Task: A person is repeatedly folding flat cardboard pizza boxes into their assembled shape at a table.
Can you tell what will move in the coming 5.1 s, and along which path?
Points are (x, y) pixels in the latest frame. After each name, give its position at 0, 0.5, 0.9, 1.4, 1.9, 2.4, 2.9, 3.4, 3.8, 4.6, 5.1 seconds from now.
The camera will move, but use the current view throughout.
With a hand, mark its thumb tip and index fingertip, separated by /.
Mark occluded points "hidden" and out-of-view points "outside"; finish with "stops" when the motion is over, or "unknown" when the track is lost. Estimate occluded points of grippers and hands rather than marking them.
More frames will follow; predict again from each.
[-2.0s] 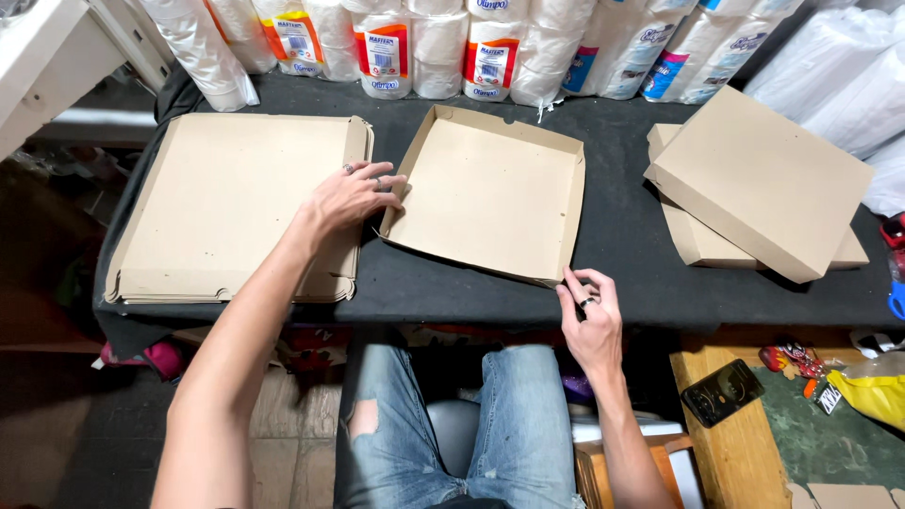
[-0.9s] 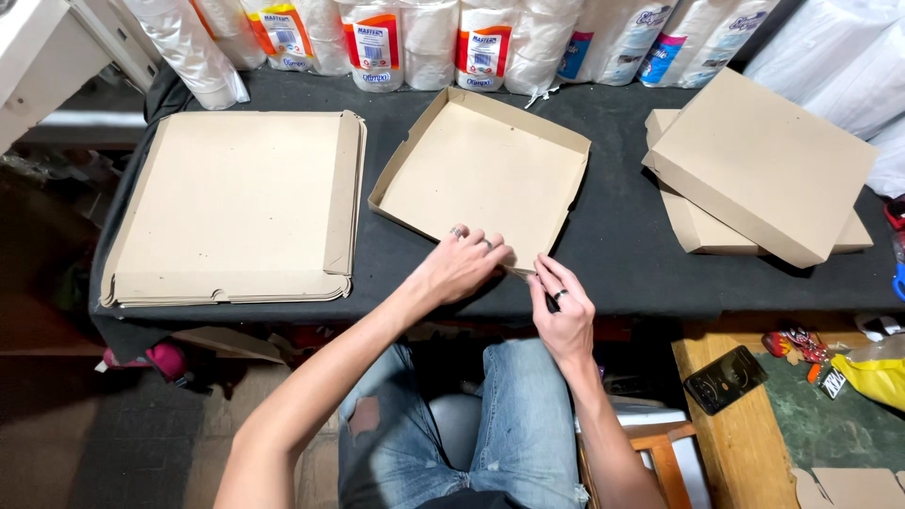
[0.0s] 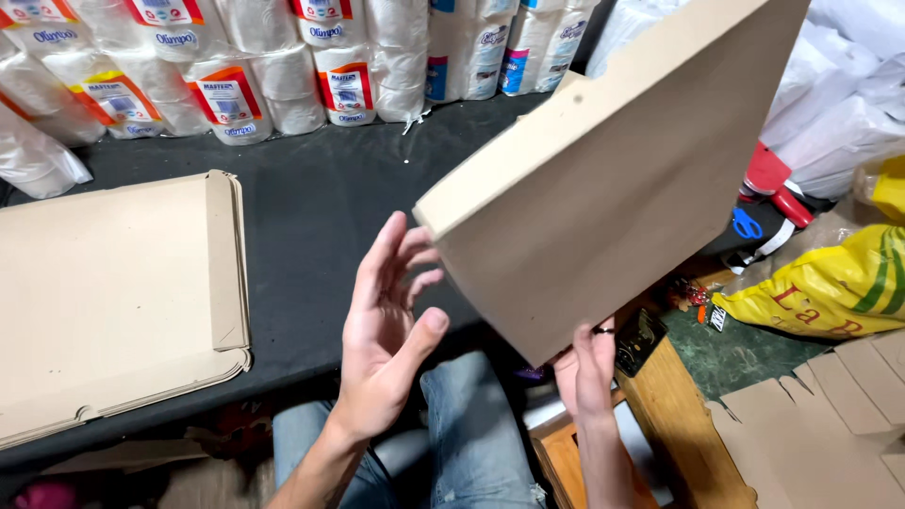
brown cardboard pizza box: (622, 191) (635, 141) (603, 149) stops
brown cardboard pizza box: (106, 300) (106, 300) (106, 300) (105, 298) (98, 297) (101, 294) (11, 160) (337, 239) (359, 253) (357, 240) (352, 240)
left hand: (427, 315)/(399, 228) (445, 379)/(445, 363) (294, 394)/(295, 381) (224, 373)/(221, 353) (217, 362)/(226, 343) (100, 367)/(124, 342) outside (307, 303)/(290, 296) (393, 389)/(348, 367) (341, 320)/(355, 306) (340, 320)/(351, 307)
right hand: (579, 328)/(586, 290) (634, 204)/(665, 206) (572, 257)/(593, 266) (429, 414)/(431, 412) (429, 414)/(431, 413) (428, 412)/(429, 412) (428, 409)/(430, 410) (430, 405)/(433, 407) (427, 403)/(434, 404) (486, 299)/(488, 296) (479, 301)/(484, 298)

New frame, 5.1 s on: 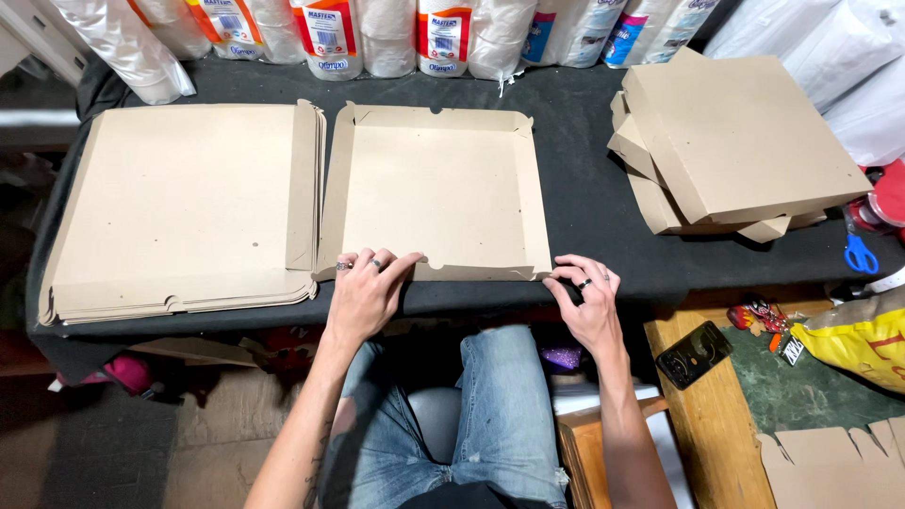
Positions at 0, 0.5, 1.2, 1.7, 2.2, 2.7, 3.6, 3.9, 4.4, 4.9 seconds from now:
brown cardboard pizza box: (433, 192) (429, 190) (445, 190) (463, 185) (455, 174) (474, 176) (453, 175) (452, 175) (468, 180) (471, 176)
left hand: (406, 270)/(418, 260) (406, 267)/(418, 258) (366, 261)/(390, 254) (439, 263)/(424, 252) (466, 257)/(457, 256) (369, 197)/(379, 193) (474, 253)/(467, 250) (470, 252)/(467, 252) (387, 208)/(406, 202) (427, 252)/(416, 231)
right hand: (545, 279)/(551, 277) (528, 271)/(528, 266) (549, 256)/(549, 250) (455, 305)/(460, 280) (497, 276)/(502, 275) (555, 271)/(543, 266) (505, 270)/(506, 265) (506, 270)/(508, 265) (532, 269)/(533, 265) (491, 280)/(503, 255)

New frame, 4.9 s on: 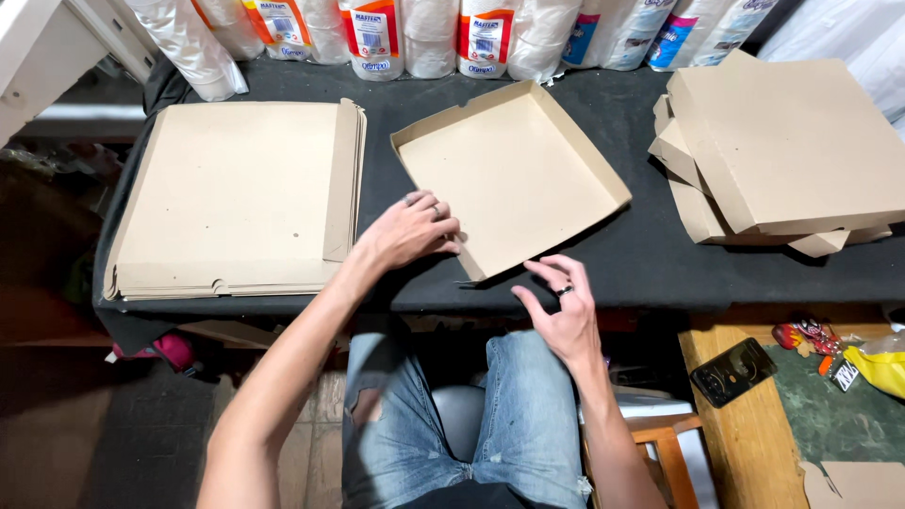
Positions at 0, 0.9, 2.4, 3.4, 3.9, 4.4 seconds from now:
brown cardboard pizza box: (509, 178) (490, 180) (856, 123) (644, 125) stops
left hand: (460, 252)/(451, 231) (521, 285)/(520, 267) (482, 380)/(485, 356) (324, 287)/(327, 264) (321, 278)/(323, 255) (272, 262)/(286, 255)
right hand: (523, 283)/(537, 258) (536, 291)/(550, 276) (901, 216)/outside (521, 374)/(527, 373) stops

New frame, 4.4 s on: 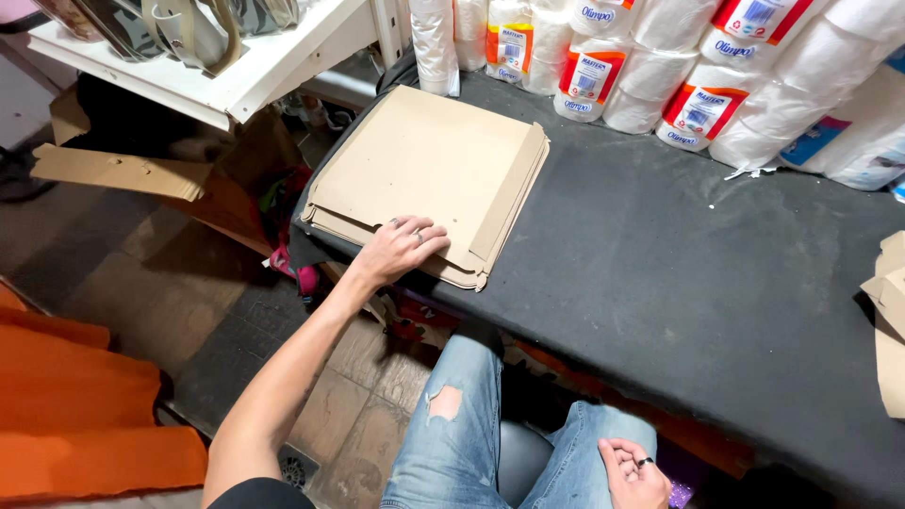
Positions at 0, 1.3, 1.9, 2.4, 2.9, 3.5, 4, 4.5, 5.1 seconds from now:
brown cardboard pizza box: (428, 181) (593, 170) (642, 272) (647, 258) (658, 263) (670, 251) (667, 248) (697, 267) (657, 247)
left hand: (429, 241)/(443, 240) (490, 248)/(478, 253) (541, 340)/(512, 328) (595, 318)/(600, 314) (528, 268)/(560, 270) (639, 332)/(626, 322) (612, 304)/(627, 304) (580, 263)/(587, 256) (642, 340)/(629, 324)
right hand: (605, 441)/(609, 445) (598, 452)/(608, 445) (721, 421)/(734, 412) (731, 389)/(754, 391) (764, 389)/(761, 378) (661, 375)/(668, 378) (663, 369)/(665, 366) (773, 401)/(774, 381) (680, 379)/(686, 376)

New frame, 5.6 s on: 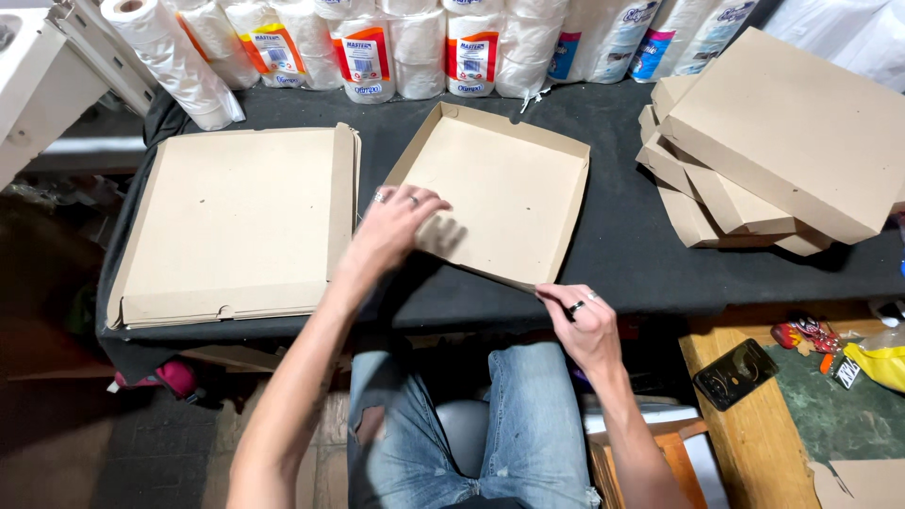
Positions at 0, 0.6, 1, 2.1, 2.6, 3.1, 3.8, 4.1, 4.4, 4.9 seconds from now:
brown cardboard pizza box: (489, 194) (494, 188) (478, 188) (737, 291) outside (852, 123) (833, 118) (805, 122) stops
left hand: (425, 225)/(445, 214) (476, 269)/(455, 246) (497, 268)/(484, 259) (533, 420)/(534, 396) (551, 359)/(556, 301) (466, 409)/(473, 396) (417, 368)/(422, 355) (328, 311)/(322, 285) (330, 307)/(328, 295) (340, 302)/(331, 287)
right hand: (544, 294)/(537, 289) (506, 309)/(513, 286) (539, 283)/(536, 280) (582, 384)/(613, 355) (803, 261)/(848, 271) (812, 194)/(825, 219) (806, 195)/(811, 223) (627, 310)/(634, 329) (495, 415)/(516, 420) (495, 410)/(507, 413)

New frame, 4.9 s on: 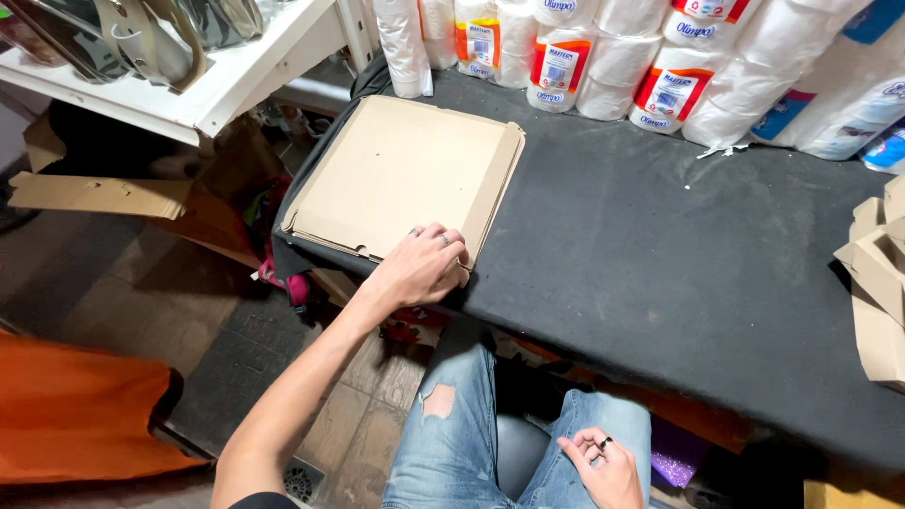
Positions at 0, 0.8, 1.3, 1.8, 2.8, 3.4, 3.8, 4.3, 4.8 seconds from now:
brown cardboard pizza box: (404, 184) (401, 163) (496, 125) (605, 244) (607, 229) (619, 246) (642, 237) (641, 232) (669, 249)
left hand: (462, 278)/(459, 262) (382, 200)/(399, 181) (442, 208)/(433, 256) (557, 322)/(527, 318) (556, 286)/(547, 289) (496, 261)/(532, 258) (596, 305)/(581, 291) (599, 297)/(596, 289) (557, 261)/(565, 252)
right hand: (562, 443)/(573, 453) (560, 437)/(571, 449) (564, 435)/(576, 450) (568, 439)/(578, 450) (700, 339)/(707, 335) (747, 332)/(741, 319) (622, 359)/(627, 358) (649, 349)/(649, 344) (753, 375)/(747, 354)

